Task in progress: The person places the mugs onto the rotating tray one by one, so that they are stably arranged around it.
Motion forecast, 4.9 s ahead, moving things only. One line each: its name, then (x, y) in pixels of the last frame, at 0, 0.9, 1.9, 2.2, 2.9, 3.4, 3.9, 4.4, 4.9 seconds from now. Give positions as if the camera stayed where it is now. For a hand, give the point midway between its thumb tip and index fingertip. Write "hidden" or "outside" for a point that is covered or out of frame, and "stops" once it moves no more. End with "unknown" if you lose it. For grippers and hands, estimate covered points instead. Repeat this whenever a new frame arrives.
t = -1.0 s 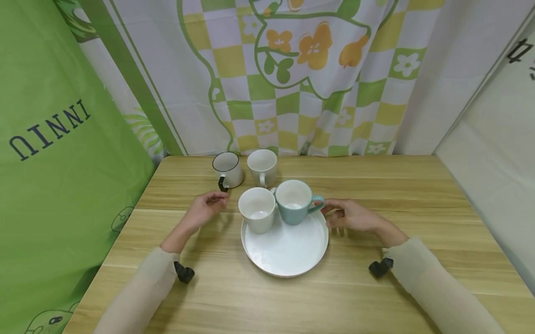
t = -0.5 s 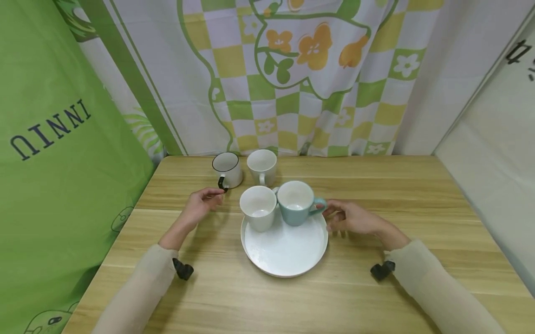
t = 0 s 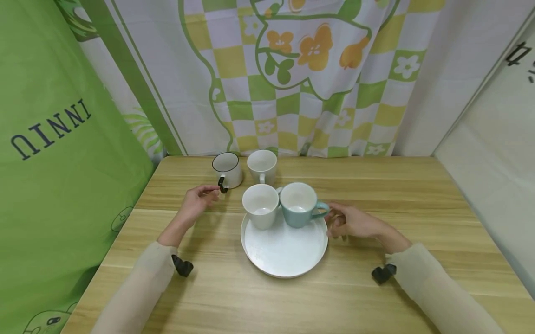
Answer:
left hand: (224, 189) (220, 183) (230, 180) (232, 180) (231, 180) (228, 183) stops

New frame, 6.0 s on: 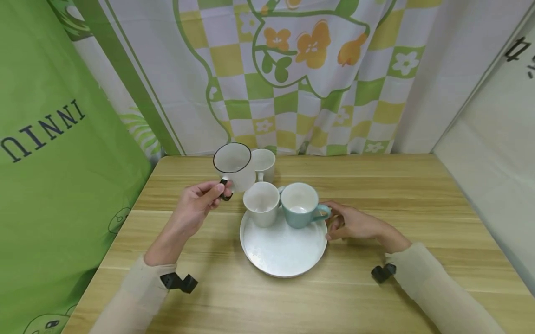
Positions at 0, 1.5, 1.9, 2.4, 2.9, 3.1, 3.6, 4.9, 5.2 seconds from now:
white mug with black rim and handle: (235, 168) (279, 196) (287, 208) (296, 223) (301, 235) (302, 238) stops
left hand: (231, 186) (266, 220) (274, 231) (281, 248) (286, 258) (287, 260) (289, 262) (293, 262) (286, 255)

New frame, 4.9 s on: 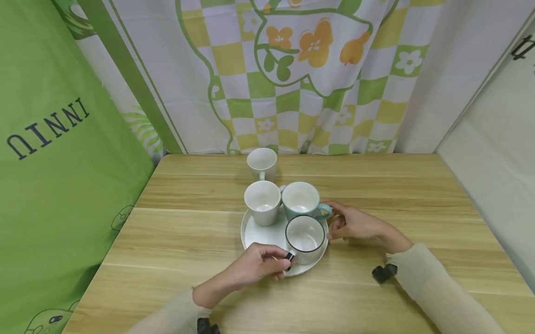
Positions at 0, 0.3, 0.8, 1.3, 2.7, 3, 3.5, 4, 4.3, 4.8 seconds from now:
left hand: (294, 262) (286, 255) (276, 245) (261, 237) (240, 205) (240, 198) (243, 187) (252, 180) (256, 178) (262, 177)

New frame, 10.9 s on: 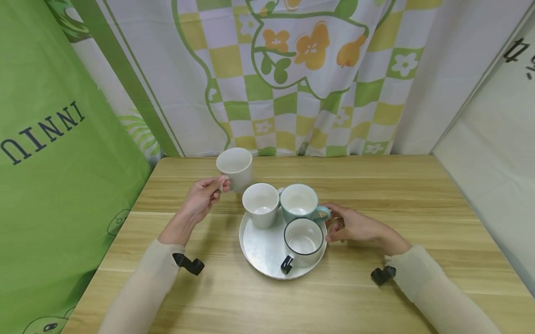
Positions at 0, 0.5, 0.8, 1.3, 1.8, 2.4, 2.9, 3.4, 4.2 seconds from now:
plain white mug: (236, 169) (228, 168) (225, 168) (224, 172) (228, 186) (242, 205) (255, 221) (262, 232) (262, 233)
left hand: (231, 179) (223, 179) (218, 180) (213, 188) (215, 204) (224, 227) (236, 242) (243, 252) (246, 253)

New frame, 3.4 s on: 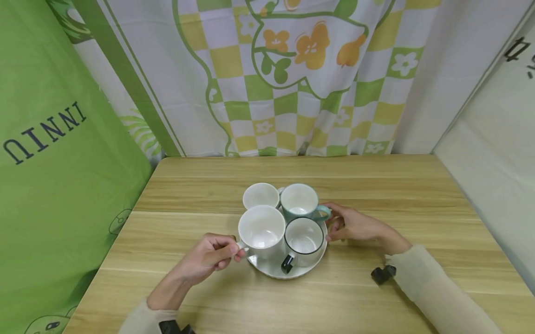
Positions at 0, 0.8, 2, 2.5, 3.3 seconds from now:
left hand: (243, 251) (246, 252) (243, 246) (244, 239) (244, 231)

